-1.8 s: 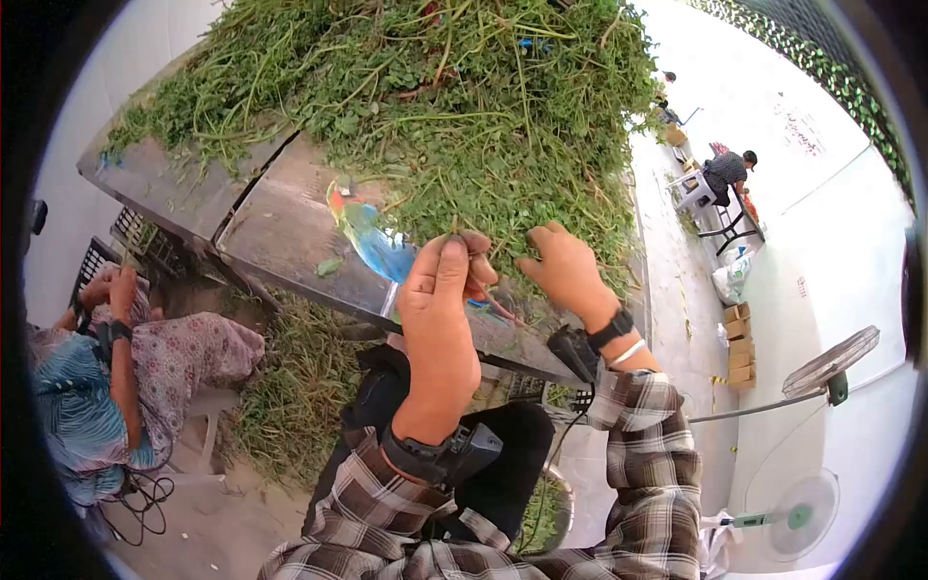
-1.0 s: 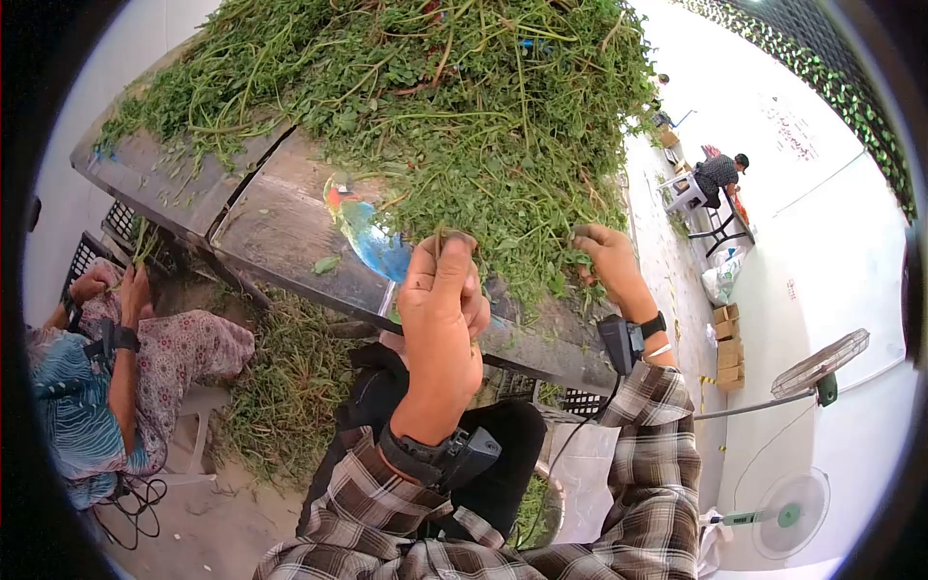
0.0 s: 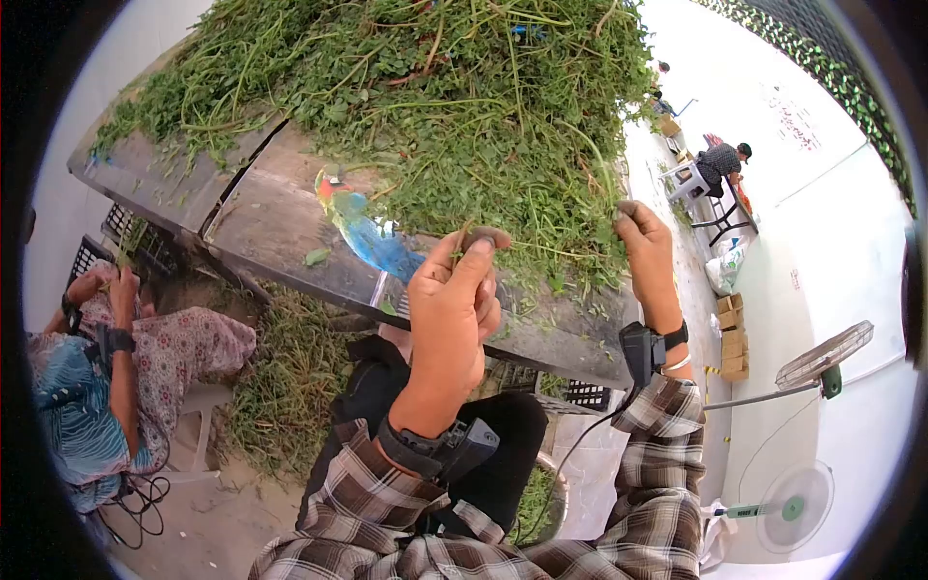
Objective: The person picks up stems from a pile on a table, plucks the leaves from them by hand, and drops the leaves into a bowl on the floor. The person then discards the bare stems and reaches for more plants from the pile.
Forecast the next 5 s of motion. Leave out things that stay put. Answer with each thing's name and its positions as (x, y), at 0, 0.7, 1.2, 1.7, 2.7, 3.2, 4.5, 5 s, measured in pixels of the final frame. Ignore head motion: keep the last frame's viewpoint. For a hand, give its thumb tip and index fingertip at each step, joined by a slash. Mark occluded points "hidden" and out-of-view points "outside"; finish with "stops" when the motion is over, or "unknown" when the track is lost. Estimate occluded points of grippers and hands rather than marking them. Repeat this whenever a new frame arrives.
small bunch of stripped stems: (464, 244) (464, 243) (464, 243) (458, 243) (497, 278) (491, 269) (553, 278) (509, 267)
forked leafy green stem: (597, 171) (518, 197) (628, 190) (568, 167) (492, 187) (455, 216) (571, 238) (530, 238)
right hand: (622, 215)/(616, 208) (533, 230)/(556, 239) (641, 183)/(634, 183) (604, 204)/(603, 208) (606, 227)/(615, 187) (527, 301)/(538, 253) (576, 207)/(568, 225) (619, 202)/(611, 213)

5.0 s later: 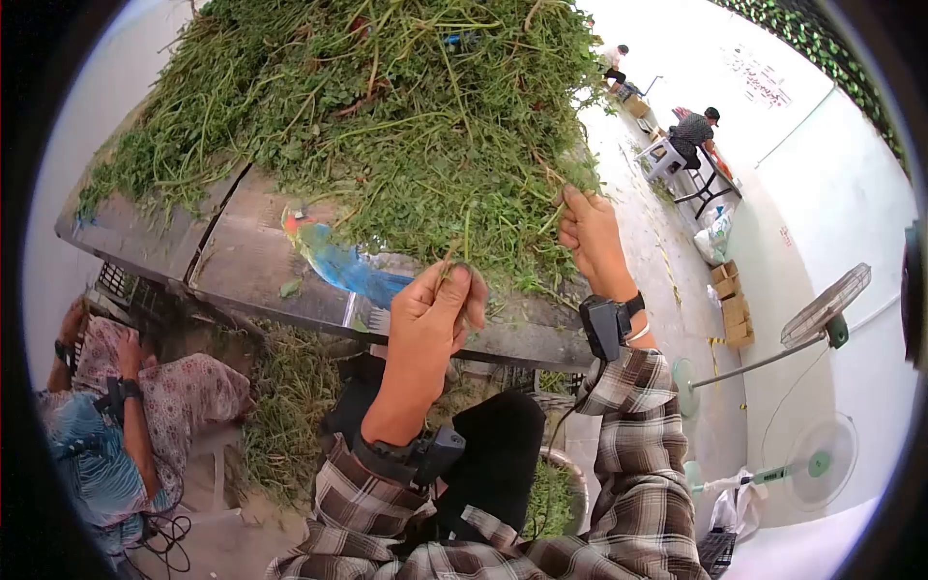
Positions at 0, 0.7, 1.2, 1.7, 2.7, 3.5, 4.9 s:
small bunch of stripped stems: (450, 270) (427, 259) (443, 266) (426, 256) (421, 255) (433, 254) (475, 275)
forked leafy green stem: (465, 239) (419, 239) (455, 246) (430, 236) (427, 233) (439, 232) hidden
thin curved leafy stem: hidden hidden hidden hidden (503, 212) (534, 213) (499, 235)
left hand: (460, 265)/(480, 289) (424, 260)/(445, 265) (449, 261)/(455, 262) (435, 259)/(449, 258) (432, 258)/(446, 258) (443, 259)/(457, 259) (491, 273)/(505, 279)
right hand: (568, 188)/(562, 200) (580, 219)/(579, 198) (539, 221)/(530, 202) (579, 228)/(589, 189) (577, 220)/(583, 198) (568, 207)/(570, 225) (526, 253)/(509, 257)

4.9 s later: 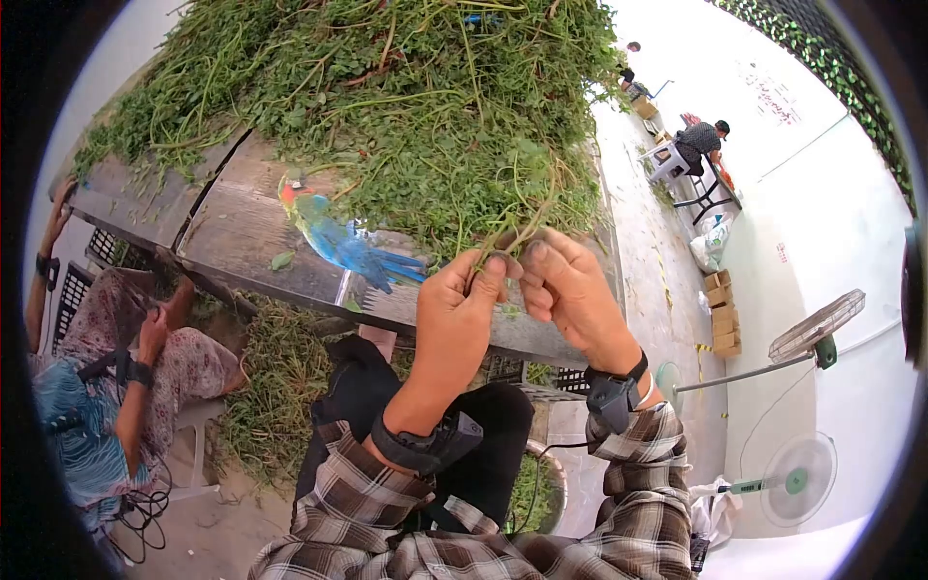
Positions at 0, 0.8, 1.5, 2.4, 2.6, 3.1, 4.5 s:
small bunch of stripped stems: (481, 261) (474, 256) (549, 304) (625, 425) (619, 452) (605, 492) hidden
thin curved leafy stem: (525, 220) (512, 215) (601, 308) hidden hidden hidden hidden
left hand: (500, 260)/(513, 267) (483, 254)/(502, 269) (556, 326)/(557, 330) (588, 384)/(577, 389) (584, 372)/(575, 384) (644, 411)/(638, 420) (391, 221)/(425, 217)
right hand: (538, 242)/(518, 245) (627, 196)/(620, 203) (541, 305)/(500, 300) (650, 413)/(633, 417) (646, 440)/(633, 442) (621, 485)/(610, 483) (583, 218)/(583, 223)

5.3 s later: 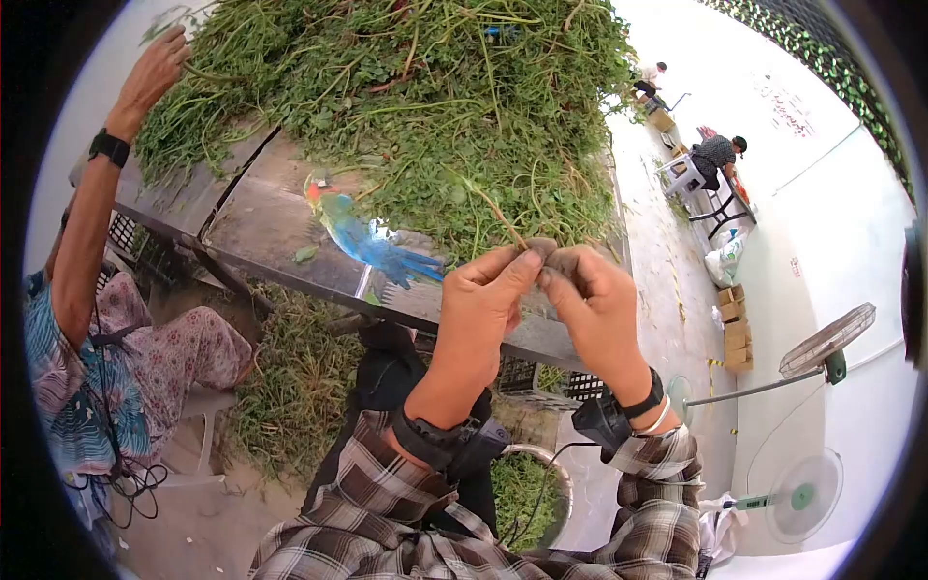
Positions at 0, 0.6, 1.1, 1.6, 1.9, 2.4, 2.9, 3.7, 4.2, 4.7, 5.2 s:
straight brownish stem: (503, 222) (541, 308) hidden hidden hidden hidden hidden hidden hidden hidden hidden
long pale curved stem: hidden hidden hidden hidden hidden (614, 220) (606, 191) (561, 216) (523, 253) (542, 251) (553, 238)
left hand: (536, 257)/(550, 253) (482, 234)/(500, 237) (397, 211)/(444, 200) (458, 233)/(494, 222) (464, 232)/(497, 219) (459, 233)/(490, 222) (469, 235)/(494, 225) (521, 258)/(512, 242) (519, 266)/(509, 267) (526, 270)/(514, 273) (525, 273)/(515, 276)
right hand: (547, 284)/(554, 274) (580, 372)/(585, 366) (624, 457)/(625, 458) (637, 383)/(633, 376) (602, 247)/(596, 236) (626, 222)/(624, 220) (639, 184)/(631, 179) (614, 213)/(602, 205) (548, 270)/(537, 244) (572, 246)/(563, 229) (577, 215)/(580, 210)

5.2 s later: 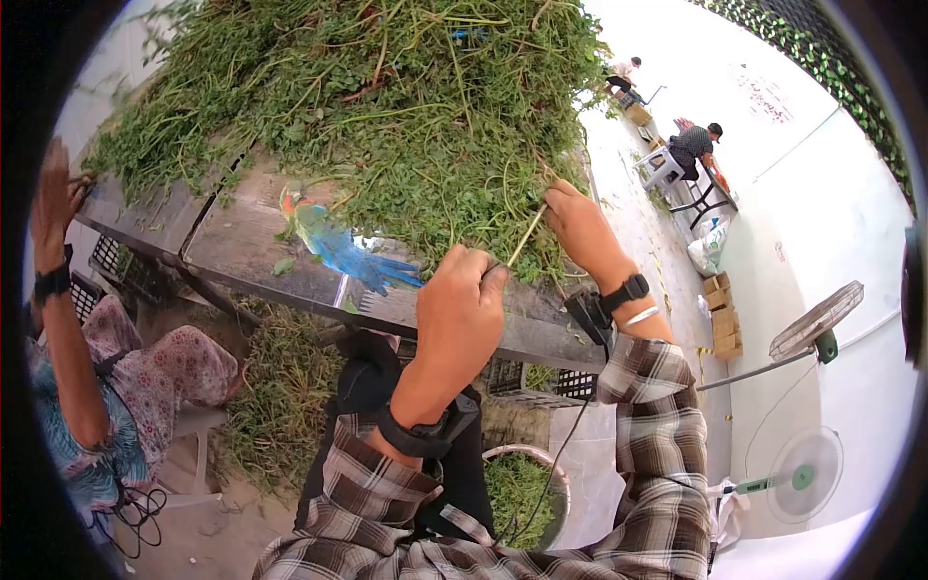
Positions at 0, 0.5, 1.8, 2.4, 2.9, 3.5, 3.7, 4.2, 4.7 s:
long pale curved stem: (526, 236) (511, 221) (676, 318) hidden hidden hidden hidden hidden hidden
multi-branched leafy green stem: hidden hidden (436, 114) (436, 114) (436, 114) (414, 117) (439, 126) (530, 143) (482, 232)
left hand: (498, 274)/(488, 277) (471, 246)/(475, 262) (434, 228)/(438, 222) (467, 255)/(459, 218) (460, 254)/(454, 219) (439, 248)/(436, 216) (448, 253)/(448, 219) (488, 264)/(490, 236) (516, 259)/(512, 249)
right hand: (550, 213)/(553, 207) (539, 230)/(541, 192) (661, 321)/(640, 322) (606, 485)/(605, 478) (526, 219)/(517, 211) (454, 126)/(453, 115) (483, 122)/(492, 125) (598, 181)/(592, 192) (547, 283)/(554, 271)

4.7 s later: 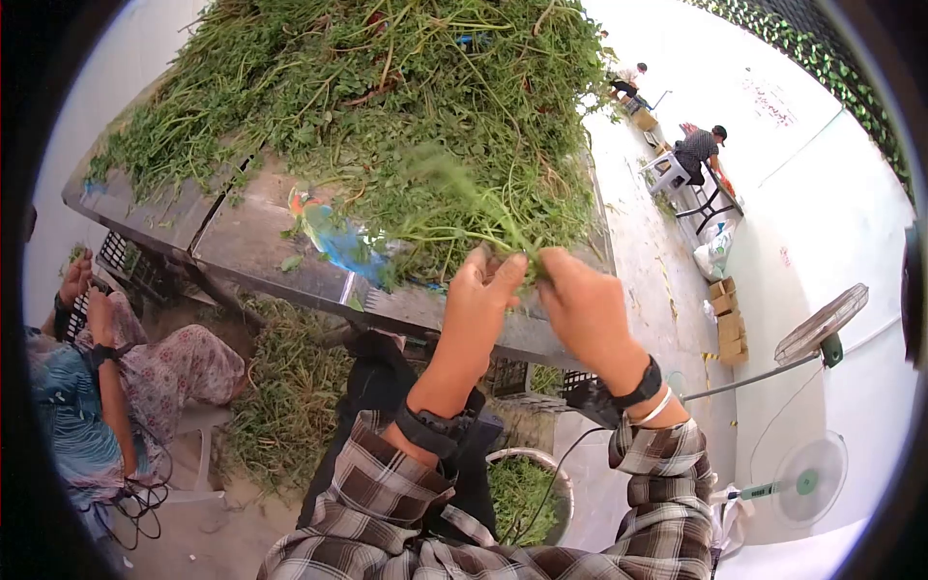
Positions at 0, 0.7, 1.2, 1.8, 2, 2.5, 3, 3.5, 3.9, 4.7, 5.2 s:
multi-branched leafy green stem: (486, 232) (443, 251) (438, 253) (456, 246) (459, 243) (468, 246) (488, 248) (519, 231) (512, 244) (524, 256) (517, 248)
left hand: (518, 256)/(515, 248) (460, 244)/(473, 235) (453, 242)/(472, 238) (484, 249)/(500, 252) (487, 249)/(502, 253) (497, 254)/(511, 259) (516, 266)/(530, 276) (541, 274)/(553, 296) (532, 281)/(535, 301) (538, 283)/(537, 301) (529, 274)/(536, 288)
right hand: (549, 281)/(555, 269) (534, 313)/(531, 295) (548, 317)/(543, 305) (516, 318)/(514, 304) (527, 306)/(530, 295) (517, 327)/(530, 324) (569, 248)/(579, 254) (564, 244)/(550, 262) (549, 267)/(545, 269) (584, 214)/(588, 217) (582, 238)/(578, 228)

